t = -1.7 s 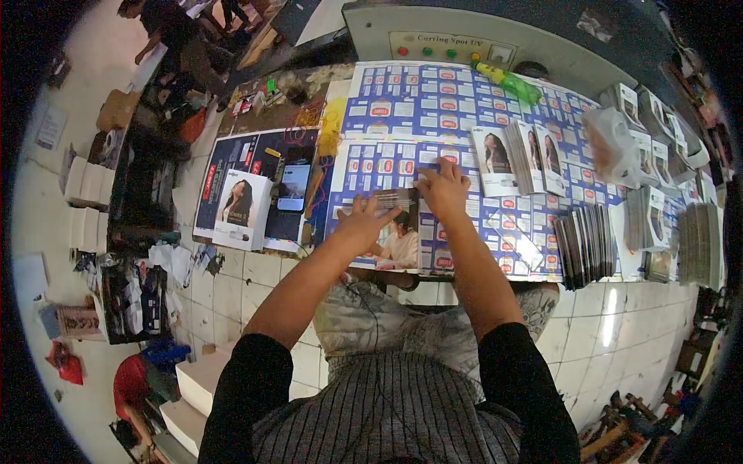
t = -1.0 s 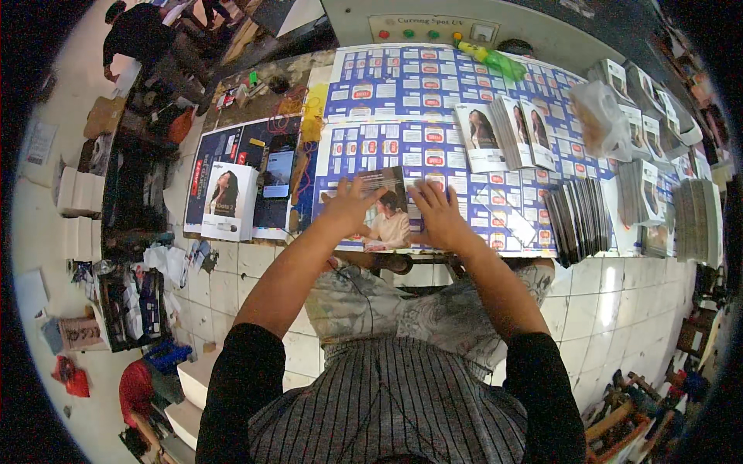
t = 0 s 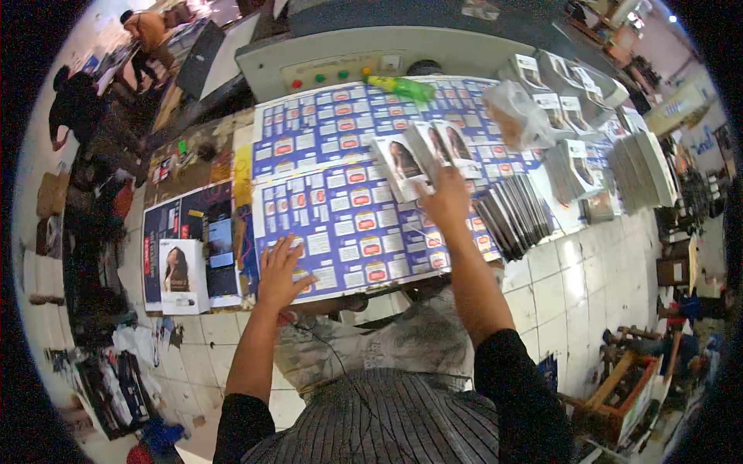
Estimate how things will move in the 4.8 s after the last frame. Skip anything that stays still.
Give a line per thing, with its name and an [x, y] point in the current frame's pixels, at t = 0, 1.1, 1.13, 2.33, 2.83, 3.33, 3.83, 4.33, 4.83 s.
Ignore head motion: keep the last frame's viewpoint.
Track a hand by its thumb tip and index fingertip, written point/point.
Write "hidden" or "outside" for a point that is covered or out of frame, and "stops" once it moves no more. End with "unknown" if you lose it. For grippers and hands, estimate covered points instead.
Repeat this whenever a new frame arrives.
folded brochure with woman's portrait: hidden [344, 250] [341, 250] [326, 263] [354, 244] [339, 250] [329, 253] stops
left hand: [320, 273]/[306, 239] [333, 260]/[344, 253] [331, 261]/[342, 254] [295, 265]/[314, 246] [338, 252]/[342, 227] [342, 258]/[340, 233] [313, 256]/[306, 232] [311, 258]/[304, 229] [313, 264]/[309, 235]
right hand: [430, 181]/[457, 160] [361, 256]/[374, 225] [355, 260]/[366, 228] [344, 259]/[340, 249] [385, 231]/[387, 218] [350, 245]/[348, 222] [332, 251]/[330, 225] stops

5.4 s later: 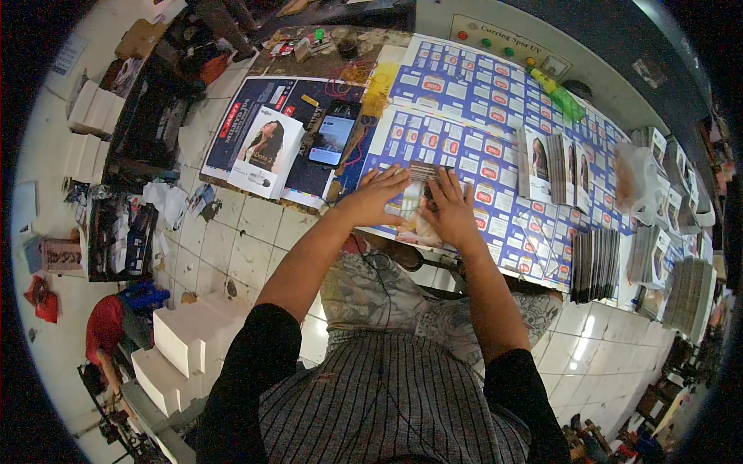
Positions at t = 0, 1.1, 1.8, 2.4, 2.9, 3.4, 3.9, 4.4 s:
folded brochure with woman's portrait: [418, 203] [415, 204] [417, 203] [531, 149] [541, 164] stops
folded brochure with woman's portrait: hidden hidden hidden hidden hidden hidden [447, 210] [432, 214]
left hand: [402, 222]/[410, 176] [395, 222]/[428, 188] [393, 219]/[426, 185] [397, 217]/[398, 175] unknown
right hand: [420, 207]/[432, 176] [451, 161]/[455, 147] [438, 254]/[456, 200] [517, 181]/[526, 157] [602, 220]/[626, 230] [586, 259]/[592, 250] [460, 226]/[487, 202] [452, 224]/[453, 209]

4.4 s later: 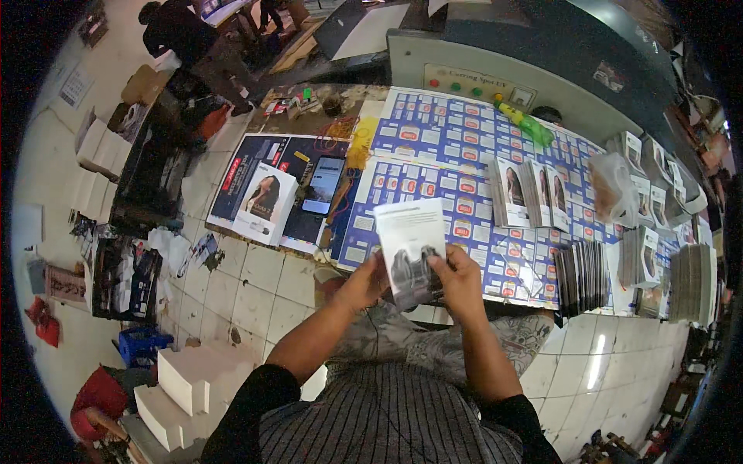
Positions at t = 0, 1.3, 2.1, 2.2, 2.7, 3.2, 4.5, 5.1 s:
folded brochure with woman's portrait: [413, 252] [426, 242] [399, 241] [397, 241] [395, 243] [396, 243] [399, 239] [403, 238]
clear plastic creasing tool: [528, 278] [528, 278] [528, 278] [528, 278] [528, 278] [528, 278] [526, 274] [438, 250]
left hand: [372, 243]/[400, 238] [426, 255]/[427, 227] [385, 241]/[388, 218] [383, 241]/[387, 219] [385, 257]/[390, 217] [385, 271]/[390, 217] [386, 270]/[396, 218] [381, 274]/[401, 224]
right hand: [431, 258]/[431, 245] [462, 241]/[458, 241] [406, 246]/[412, 220] [403, 248]/[410, 220] [401, 256]/[413, 218] unknown

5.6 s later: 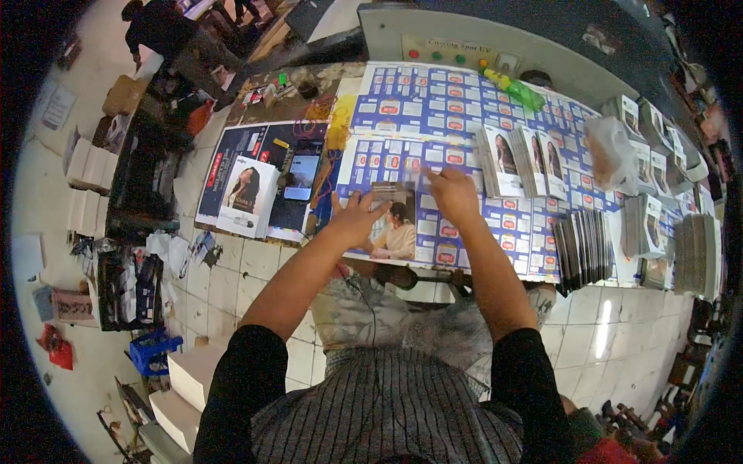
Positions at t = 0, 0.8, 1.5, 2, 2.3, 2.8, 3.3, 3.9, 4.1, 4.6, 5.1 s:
folded brochure with woman's portrait: [390, 222] [395, 217] [501, 159] stops
folded brochure with woman's portrait: hidden hidden hidden [597, 240] [432, 205] [401, 222] [396, 216] [417, 218] [419, 218] [403, 220] [389, 220]
clear plastic creasing tool: [424, 180] hidden hidden hidden hidden hidden [513, 253] stops
left hand: [370, 255]/[387, 202] [364, 247]/[375, 199] [364, 251]/[365, 204] [377, 243]/[375, 201] [426, 233]/[430, 224] [386, 229]/[397, 225] [377, 227]/[392, 220] [393, 218]/[378, 192] [413, 232]/[421, 211] [406, 249]/[410, 211] [371, 222]/[375, 200]
right hand: [430, 187]/[425, 167] [392, 222]/[414, 207] [528, 175]/[553, 167] [584, 260]/[592, 246] [440, 254]/[445, 229] [456, 254]/[481, 225] [401, 256]/[407, 232] [446, 221]/[453, 210] [449, 223]/[454, 209] [416, 233]/[416, 207] [399, 241]/[394, 211]

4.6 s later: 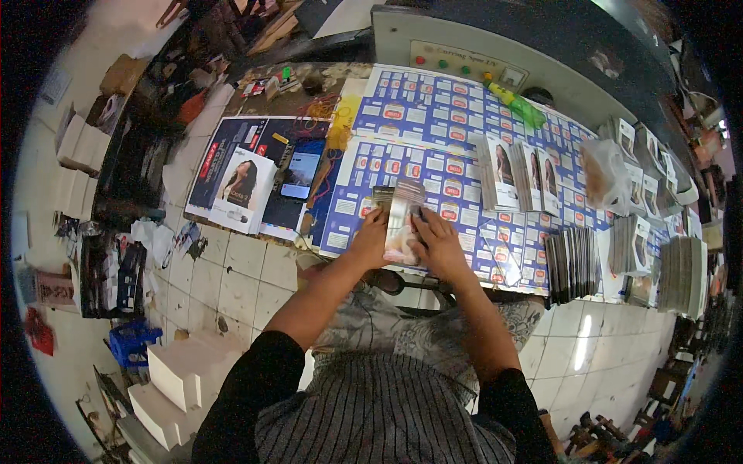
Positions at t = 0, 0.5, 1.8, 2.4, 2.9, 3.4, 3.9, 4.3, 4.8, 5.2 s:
folded brochure with woman's portrait: [401, 225] [384, 225] [384, 225] [383, 226] [383, 227] [383, 227] [387, 227] [386, 226] [390, 225] [393, 227]
clear plastic creasing tool: [507, 264] [507, 264] [507, 264] [507, 264] [507, 264] [507, 264] [507, 264] [500, 254] [428, 217] [427, 205]
left hand: [401, 255]/[408, 218] [369, 225]/[374, 203] [376, 251]/[374, 200] unknown
right hand: [413, 240]/[416, 213] [396, 246]/[393, 216] [396, 248]/[396, 218] unknown

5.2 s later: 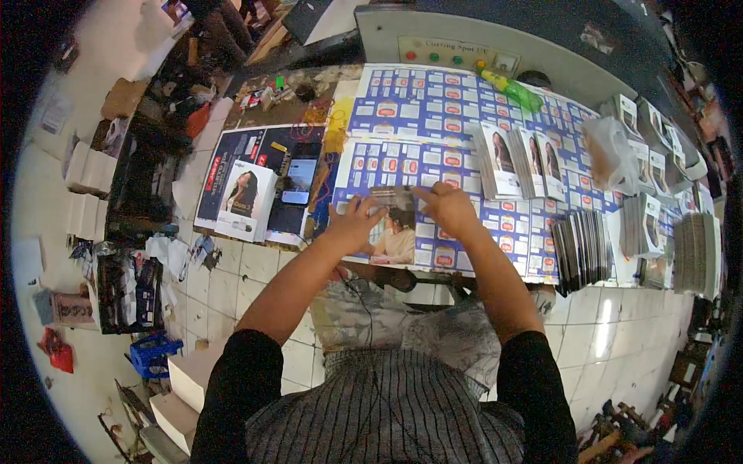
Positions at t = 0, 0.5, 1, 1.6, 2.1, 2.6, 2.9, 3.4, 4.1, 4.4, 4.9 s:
folded brochure with woman's portrait: [389, 225] [390, 223] [495, 138] [497, 163] stops
folded brochure with woman's portrait: hidden hidden hidden hidden [468, 234] [389, 229] [383, 233] [373, 232] [401, 219] stops
right hand: [427, 207]/[415, 188] [408, 235]/[423, 207] [489, 170]/[495, 151] [589, 252]/[604, 247] [474, 250]/[482, 226] [404, 254]/[421, 219] [408, 243]/[413, 222] [402, 236]/[403, 234] [440, 219]/[443, 212] [440, 218]/[433, 219] [414, 232]/[418, 206]

